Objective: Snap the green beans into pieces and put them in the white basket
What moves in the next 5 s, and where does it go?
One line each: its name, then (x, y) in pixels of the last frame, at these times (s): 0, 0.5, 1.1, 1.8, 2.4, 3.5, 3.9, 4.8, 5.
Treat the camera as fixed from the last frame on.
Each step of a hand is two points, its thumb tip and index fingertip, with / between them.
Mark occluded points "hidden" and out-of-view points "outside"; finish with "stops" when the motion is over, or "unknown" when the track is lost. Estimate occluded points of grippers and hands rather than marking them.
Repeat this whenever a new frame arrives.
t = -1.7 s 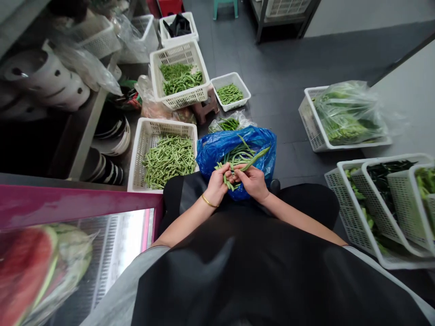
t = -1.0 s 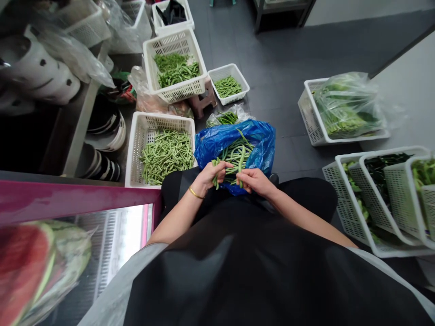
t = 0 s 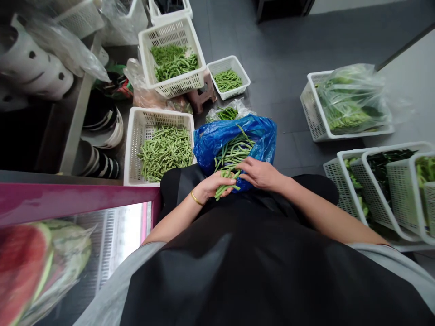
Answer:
handful of snapped bean pieces: (226, 183) (218, 177) (221, 168) (224, 175) (220, 177) (228, 184) (230, 185) hidden hidden
long green bean: hidden hidden hidden (225, 153) (240, 179) (239, 177) (240, 189) hidden hidden
left hand: (237, 182)/(233, 183) (229, 174)/(231, 167) (231, 161)/(230, 159) (234, 167)/(235, 164) (229, 168)/(225, 169) (241, 180)/(235, 175) (244, 189)/(240, 181) unknown
right hand: (239, 177)/(240, 175) (238, 180)/(240, 179) (247, 159)/(249, 164) (252, 204)/(252, 204) (244, 173)/(245, 173) (237, 182)/(241, 178) (245, 189)/(247, 193) (258, 180)/(260, 181) (239, 166)/(243, 168)

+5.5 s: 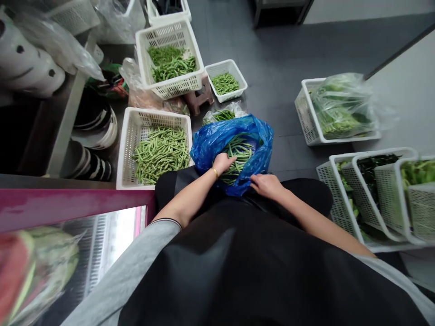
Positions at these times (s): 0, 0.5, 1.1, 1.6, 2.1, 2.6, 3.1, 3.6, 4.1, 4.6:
handful of snapped bean pieces: hidden hidden hidden hidden hidden (228, 191) (229, 191) (238, 182) (228, 173) (221, 165)
long green bean: hidden (232, 161) (242, 164) (250, 170) (241, 212) (246, 173) (237, 187) (243, 188) hidden hidden
left hand: (237, 161)/(231, 164) (235, 161)/(232, 163) (249, 178)/(246, 176) (243, 188)/(243, 189) (235, 177)/(233, 183) (238, 176)/(234, 183) (239, 178)/(232, 186) (245, 184)/(241, 189) (218, 165)/(218, 166) (233, 162)/(227, 166)
right hand: (252, 184)/(252, 182) (242, 173)/(246, 177) (245, 200)/(249, 204) (263, 156)/(256, 158) (234, 208)/(231, 203) (239, 176)/(241, 176) (238, 185)/(244, 187) (248, 170)/(247, 187) (233, 184)/(231, 180) (229, 178)/(231, 185)

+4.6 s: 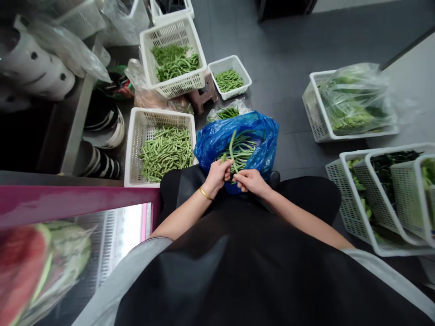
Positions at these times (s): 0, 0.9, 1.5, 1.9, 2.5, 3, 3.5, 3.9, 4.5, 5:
handful of snapped bean pieces: (223, 163) (227, 185) (210, 169) (214, 170) (222, 170) (225, 179) (216, 181) (229, 181) (227, 186) (227, 181)
long green bean: (231, 152) (246, 165) hidden hidden hidden hidden hidden hidden hidden hidden
long green bean: hidden hidden hidden (237, 136) (231, 167) (236, 168) (246, 173) (248, 168) (239, 180) hidden
left hand: (235, 160)/(230, 164) (234, 164)/(230, 177) (222, 165)/(223, 167) (229, 165)/(228, 168) (237, 166)/(233, 166) (245, 183)/(242, 183) (225, 162)/(224, 173) (240, 179)/(233, 175) (237, 184)/(236, 183) (239, 184)/(235, 180)
right hand: (232, 176)/(234, 183) (254, 163)/(252, 165) (238, 155)/(238, 154) (244, 140)/(248, 141) (241, 180)/(244, 186) (249, 202)/(250, 200) (253, 167)/(251, 169) (241, 168)/(243, 168) (243, 181)/(238, 181) (243, 179)/(246, 186)

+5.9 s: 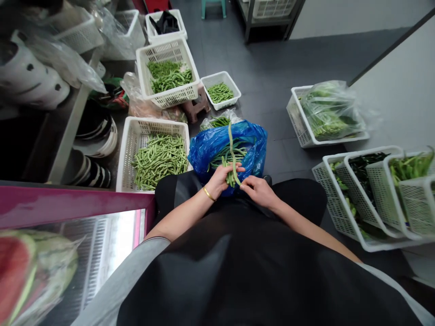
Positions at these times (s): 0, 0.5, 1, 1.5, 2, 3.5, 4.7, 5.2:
handful of snapped bean pieces: (229, 175) (225, 182) (223, 190) (225, 185) (223, 185) (219, 180) (224, 169) (225, 188)
long green bean: (232, 156) (236, 156) (244, 184) (241, 170) (236, 178) hidden hidden hidden
long green bean: hidden hidden hidden hidden hidden hidden (231, 166) (240, 147)
left hand: (238, 167)/(240, 166) (239, 176)/(239, 178) (238, 190)/(234, 191) (235, 179)/(229, 178) (234, 177)/(228, 179) (229, 172)/(225, 174) (230, 158)/(229, 160) (237, 191)/(237, 188)
right hand: (242, 184)/(243, 190) (242, 199)/(242, 197) (243, 183)/(239, 183) (239, 168)/(237, 171) (232, 180)/(230, 180) (240, 145)/(242, 146) (234, 166)/(234, 172) (240, 159)/(239, 163)

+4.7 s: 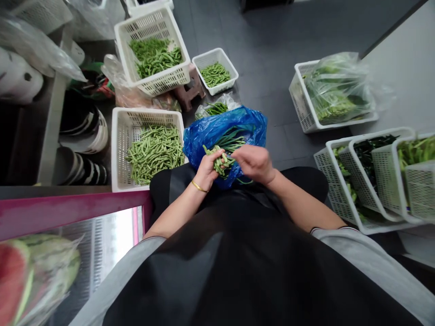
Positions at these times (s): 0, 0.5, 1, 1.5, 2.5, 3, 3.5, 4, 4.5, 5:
handful of snapped bean pieces: (220, 162) (221, 183) (206, 175) (213, 175) (231, 184) hidden hidden hidden hidden hidden
long green bean: (228, 159) (236, 138) (235, 165) (243, 165) (241, 188) hidden hidden hidden hidden hidden
long green bean: hidden hidden hidden hidden hidden (243, 181) (246, 180) (235, 157) (234, 174) (236, 184)
left hand: (226, 150)/(225, 152) (233, 187)/(234, 183) (215, 163)/(213, 163) (225, 176)/(221, 172) (231, 183)/(230, 179) (166, 143)/(152, 133) (251, 181)/(253, 191) (234, 171)/(233, 171) (210, 153)/(212, 156) (240, 186)/(231, 190)
right hand: (229, 160)/(231, 166) (236, 153)/(236, 156) (219, 178)/(222, 176) (236, 182)/(240, 190) (244, 192)/(254, 199) (251, 174)/(255, 173) (264, 170)/(267, 176) (249, 196)/(248, 186) (236, 166)/(237, 170) (237, 188)/(244, 190)

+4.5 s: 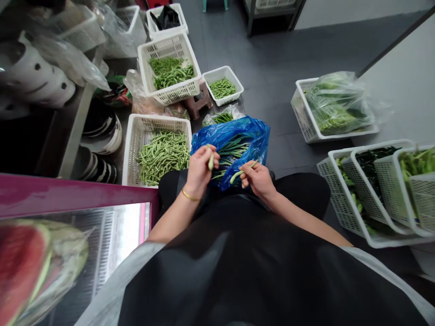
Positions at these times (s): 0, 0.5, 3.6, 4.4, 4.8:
blue plastic bag of beans: (231, 149) (231, 149) (227, 133) (230, 139) (237, 141)
long green bean: (239, 173) (241, 184) hidden hidden hidden
left hand: (219, 152)/(220, 156) (244, 185)/(236, 189) unknown
right hand: (241, 165)/(242, 170) (241, 188)/(247, 191) (248, 148)/(246, 131) (235, 175)/(233, 174) (245, 136)/(244, 132)

